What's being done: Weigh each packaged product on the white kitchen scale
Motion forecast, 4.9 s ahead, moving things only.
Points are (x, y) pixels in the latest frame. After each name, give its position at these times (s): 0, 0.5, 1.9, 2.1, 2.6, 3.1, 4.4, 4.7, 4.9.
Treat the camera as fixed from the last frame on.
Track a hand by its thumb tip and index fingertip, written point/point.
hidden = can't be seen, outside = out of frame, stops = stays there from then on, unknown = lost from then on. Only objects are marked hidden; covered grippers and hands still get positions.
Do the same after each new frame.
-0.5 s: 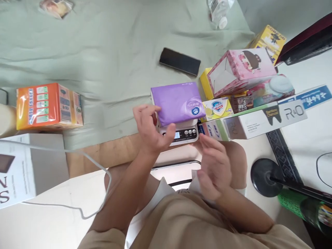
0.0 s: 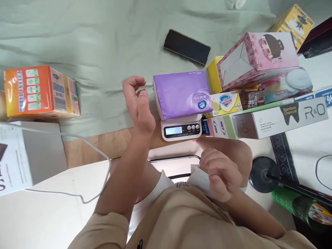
purple tissue pack: (182, 95) (182, 95) (168, 55) (163, 57) (184, 47) (161, 89) hidden (168, 90) (167, 90)
left hand: (143, 91)/(144, 81) (136, 84)/(143, 78) (150, 86)/(154, 81) (149, 86)/(153, 81) (150, 92)/(121, 54) (140, 67)/(140, 72) unknown
right hand: (207, 174)/(202, 168) (267, 130)/(273, 90) (183, 79)/(176, 61) (176, 77)/(159, 39) (181, 51)/(172, 57) (173, 91)/(163, 58) unknown

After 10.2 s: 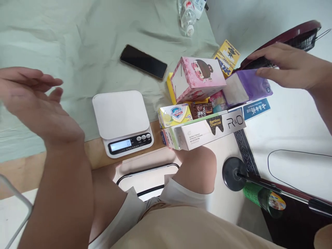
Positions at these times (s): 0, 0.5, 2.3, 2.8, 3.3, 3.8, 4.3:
purple tissue pack: (248, 86) (215, 105) stops
orange soap multipack: hidden hidden (66, 128) (119, 109) (102, 112) (86, 119) (86, 119)
left hand: (38, 86)/(41, 74) outside unknown
right hand: (254, 71)/(245, 57) outside (105, 148)/(74, 106) unknown

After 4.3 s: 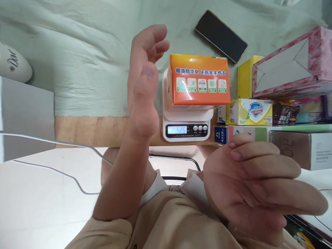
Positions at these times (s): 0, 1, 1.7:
left hand: (151, 93)/(164, 31) (187, 107)/(179, 24) (199, 107)/(178, 12)

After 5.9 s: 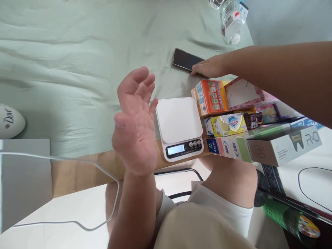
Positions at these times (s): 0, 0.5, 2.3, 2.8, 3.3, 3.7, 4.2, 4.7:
white Super Meal box: hidden hidden outside hidden (120, 167) (233, 151) (234, 129) (223, 143)

